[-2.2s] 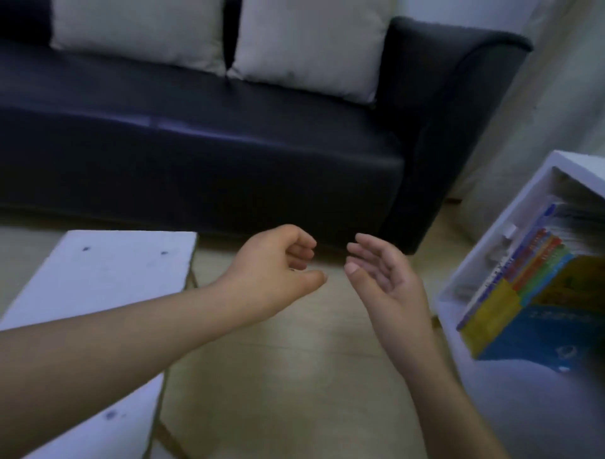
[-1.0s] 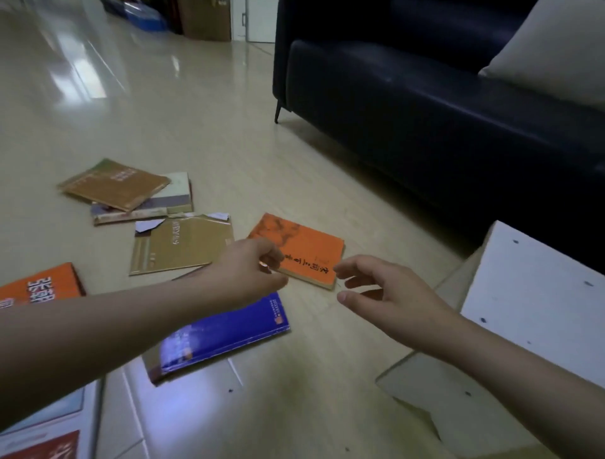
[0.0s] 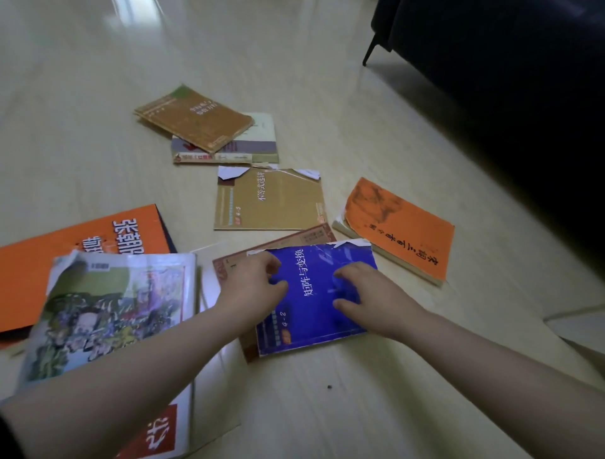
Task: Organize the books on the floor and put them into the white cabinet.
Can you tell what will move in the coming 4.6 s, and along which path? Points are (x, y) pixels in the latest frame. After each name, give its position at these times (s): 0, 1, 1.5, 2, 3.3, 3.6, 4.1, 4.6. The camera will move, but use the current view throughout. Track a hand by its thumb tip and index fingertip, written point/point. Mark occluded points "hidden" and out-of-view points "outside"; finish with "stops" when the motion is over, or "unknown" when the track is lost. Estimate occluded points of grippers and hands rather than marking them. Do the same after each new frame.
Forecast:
blue textbook: (312, 298) (310, 341) (303, 379) (353, 321) (261, 373) (254, 377) stops
red and white illustrated magazine: (113, 336) (113, 336) (101, 366) (134, 377) (137, 458) (125, 410) stops
left hand: (284, 277)/(280, 263) (211, 311)/(177, 274) (196, 303)/(175, 249) (235, 353)/(246, 293) (162, 366)/(158, 335) (152, 317)/(151, 291) (171, 223)/(157, 213) (186, 189)/(170, 174)
right hand: (331, 297)/(332, 267) (298, 303)/(324, 271) (292, 340)/(316, 305) (352, 272)/(361, 267) (222, 323)/(223, 314) (227, 260)/(229, 256) (227, 178)/(229, 164) (238, 172)/(247, 149)

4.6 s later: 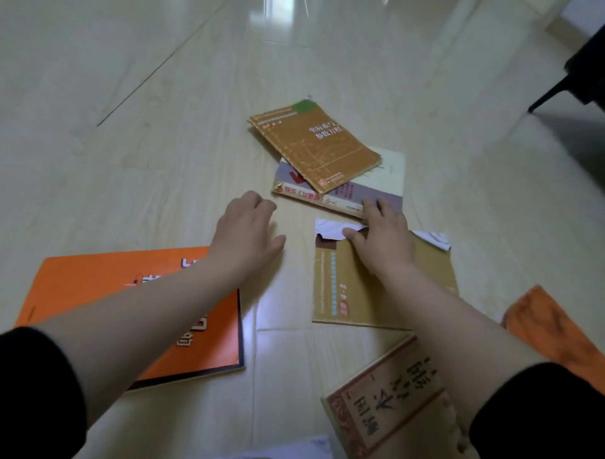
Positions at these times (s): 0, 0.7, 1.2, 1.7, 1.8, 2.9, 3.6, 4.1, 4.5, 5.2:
blue textbook: outside outside outside outside outside outside outside outside (316, 398) outside
tan textbook with torn corners: (383, 279) (379, 275) (391, 277) (537, 335) outside outside outside outside outside outside
brown textbook with green corner: (314, 145) (321, 143) (336, 163) (361, 260) (365, 365) outside outside outside outside outside
left hand: (282, 235)/(269, 209) (319, 183)/(315, 183) (308, 201)/(307, 206) (334, 287)/(322, 267) (336, 399)/(331, 368) outside outside outside outside outside
right hand: (348, 225)/(367, 198) (367, 252)/(406, 208) (375, 245)/(397, 229) (518, 284)/(529, 285) (545, 369)/(555, 359) (413, 455)/(411, 458) (348, 451)/(340, 448) outside outside outside

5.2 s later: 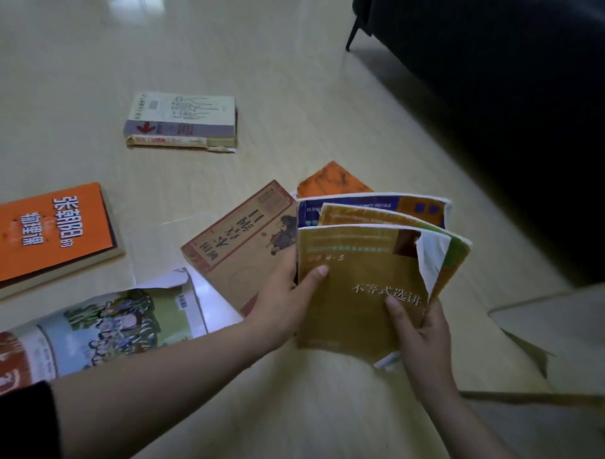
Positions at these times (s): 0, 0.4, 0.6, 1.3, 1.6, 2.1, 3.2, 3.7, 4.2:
blue textbook: (369, 203) (384, 238) (392, 237) (347, 216) (330, 207) hidden hidden hidden hidden
tan textbook with torn corners: (364, 289) (377, 295) (384, 291) (376, 286) (324, 285) (357, 296) (118, 339) (110, 371) (116, 370)
brown textbook with green corner: (388, 218) (396, 246) (404, 244) (351, 222) (330, 213) hidden hidden hidden hidden
left hand: (326, 259)/(324, 243) (340, 277)/(333, 250) (343, 271)/(342, 243) (344, 276)/(343, 264) (296, 271)/(283, 253) (320, 292)/(311, 267) (104, 401)/(116, 392) (109, 434)/(127, 441) (112, 425)/(137, 432)
right hand: (391, 296)/(399, 281) (395, 295)/(423, 264) (407, 292)/(430, 267) (395, 289)/(405, 275) (361, 279)/(368, 257) (376, 300)/(389, 275) (120, 288)/(111, 273) (93, 326)/(84, 311) (101, 323)/(82, 302)

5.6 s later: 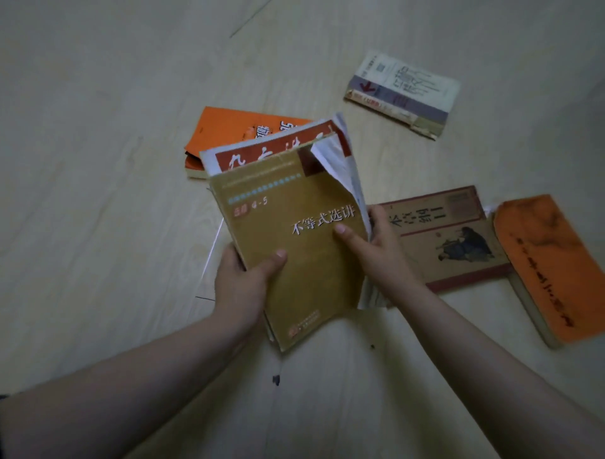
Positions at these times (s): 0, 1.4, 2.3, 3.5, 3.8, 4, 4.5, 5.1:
red and white illustrated magazine: (274, 150) (552, 147) hidden hidden hidden hidden hidden hidden
tan textbook with torn corners: (293, 241) (579, 281) hidden hidden hidden hidden hidden hidden
left hand: (289, 251)/(269, 238) (512, 235)/(486, 219) unknown
right hand: (333, 224)/(348, 217) (575, 296)/(596, 279) unknown

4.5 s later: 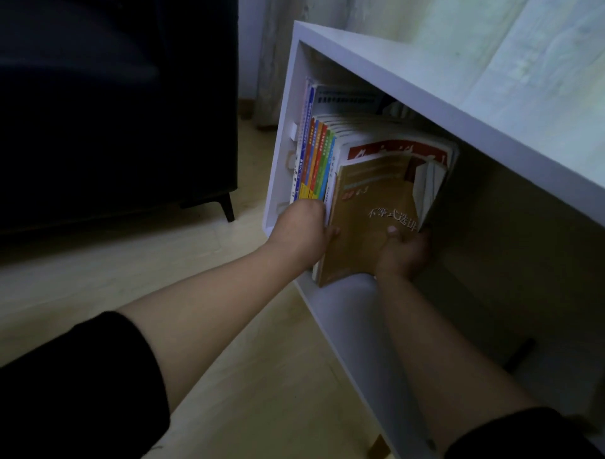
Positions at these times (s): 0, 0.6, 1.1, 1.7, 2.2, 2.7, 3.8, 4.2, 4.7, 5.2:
left hand: (341, 224)/(322, 218) (335, 221)/(319, 215) (335, 218)/(314, 212) (333, 216)/(312, 215) (335, 222)/(311, 221) (313, 258)/(298, 244) unknown
right hand: (391, 227)/(424, 225) (385, 220)/(419, 221) (379, 220)/(405, 221) (350, 236)/(360, 241) (346, 251)/(372, 254) (354, 276)/(364, 268) unknown

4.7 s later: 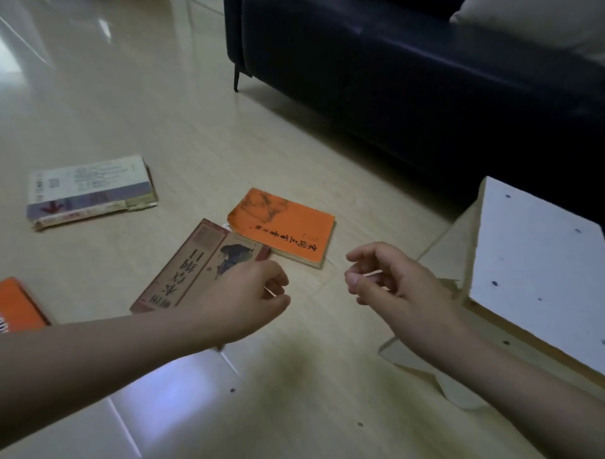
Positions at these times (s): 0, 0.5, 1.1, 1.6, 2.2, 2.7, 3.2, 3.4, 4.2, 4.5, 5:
brown book with maroon border: (200, 270) (200, 270) (203, 282) (199, 284) (204, 306) (201, 303) (204, 303) (213, 307) stops
small orange book with black calligraphy: (282, 225) (282, 225) (282, 225) (282, 225) (288, 229) (288, 231) (292, 236) (292, 237) (322, 237) (323, 237) (314, 260)
left hand: (291, 291)/(290, 277) (245, 291)/(238, 284) (247, 305)/(226, 265) (230, 318)/(221, 264) (188, 341)/(223, 307) (238, 318)/(221, 280) (259, 333)/(231, 273) (221, 369)/(242, 294) (218, 369)/(243, 303) stops
right hand: (348, 272)/(344, 258) (298, 275)/(303, 260) (288, 278)/(299, 245) (288, 286)/(301, 253) (281, 274)/(289, 250) (278, 265)/(288, 247) (289, 277)/(293, 253) (293, 280)/(296, 254) (316, 268)/(321, 248) (274, 254)/(282, 243) (309, 307)/(314, 298)

